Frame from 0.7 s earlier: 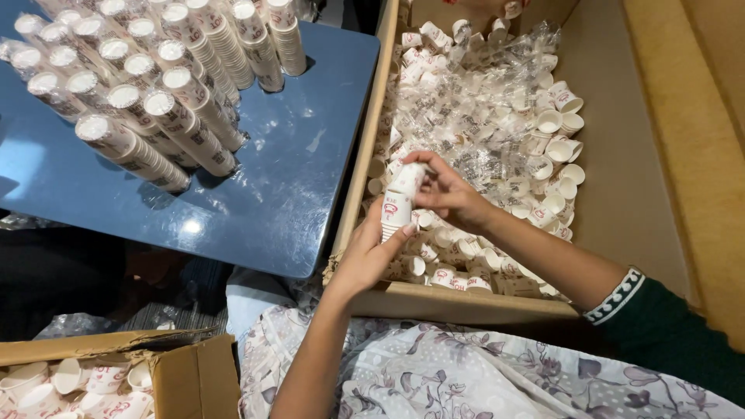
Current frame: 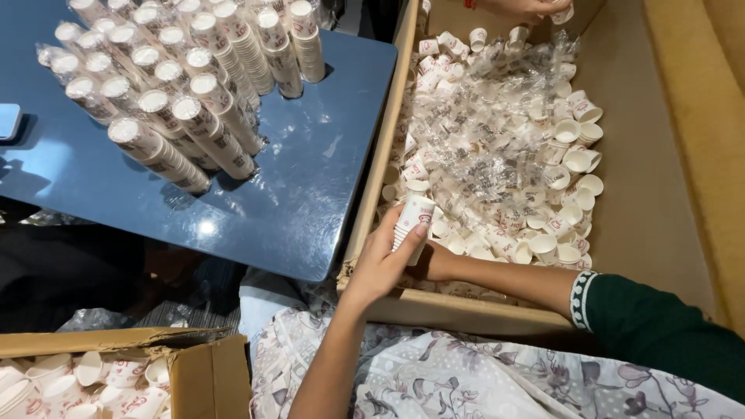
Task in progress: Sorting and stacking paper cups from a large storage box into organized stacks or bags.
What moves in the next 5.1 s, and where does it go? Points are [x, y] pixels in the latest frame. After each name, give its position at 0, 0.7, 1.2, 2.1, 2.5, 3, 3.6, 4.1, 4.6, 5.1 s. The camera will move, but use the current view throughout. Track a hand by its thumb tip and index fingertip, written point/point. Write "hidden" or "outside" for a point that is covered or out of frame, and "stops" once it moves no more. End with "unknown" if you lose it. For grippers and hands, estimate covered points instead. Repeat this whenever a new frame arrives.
white paper cup with red print: [417, 213] [434, 226] hidden hidden hidden hidden hidden hidden hidden hidden
white paper cup with red print: hidden [432, 190] [414, 192] [417, 207] hidden hidden hidden hidden hidden hidden
white paper cup with red print: hidden hidden hidden [436, 184] [417, 215] [416, 203] [422, 207] hidden hidden hidden
white paper cup with red print: hidden hidden hidden hidden hidden hidden [455, 159] [416, 204] [419, 201] [422, 206]
left hand: [420, 225]/[416, 209] [432, 245]/[433, 223] [412, 219]/[405, 195] [411, 226]/[406, 206] [412, 236]/[403, 196] [410, 226]/[405, 195] [415, 230]/[412, 200] [411, 230]/[401, 190] [409, 226]/[405, 195] [413, 228]/[409, 196]
right hand: [400, 268]/[393, 259] [434, 188]/[444, 181] [436, 179]/[429, 169] [445, 199]/[435, 162] [431, 204]/[408, 200] [444, 248]/[429, 235] [443, 162]/[442, 152] [434, 187]/[412, 187] [399, 267]/[392, 252] [438, 161]/[444, 162]

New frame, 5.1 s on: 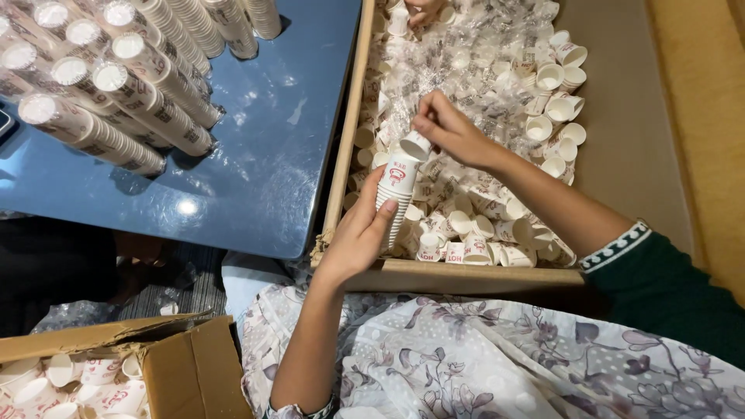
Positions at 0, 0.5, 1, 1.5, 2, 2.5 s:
stack of nested paper cups: [393, 199] [390, 192] [394, 197] [387, 188] [413, 202] [401, 193]
white paper cup with red print: [417, 143] [396, 162] [403, 167] hidden hidden hidden
white paper cup with red print: hidden hidden hidden [395, 154] [429, 177] hidden
left hand: [392, 199]/[386, 164] [389, 195]/[380, 158] [392, 200]/[386, 165] [384, 192]/[376, 159] [404, 213]/[407, 165] [396, 204]/[390, 159]
right hand: [416, 121]/[423, 122] [402, 136]/[385, 140] [404, 190]/[403, 175] [434, 161]/[426, 152] [455, 207]/[457, 199] [455, 186]/[454, 183]

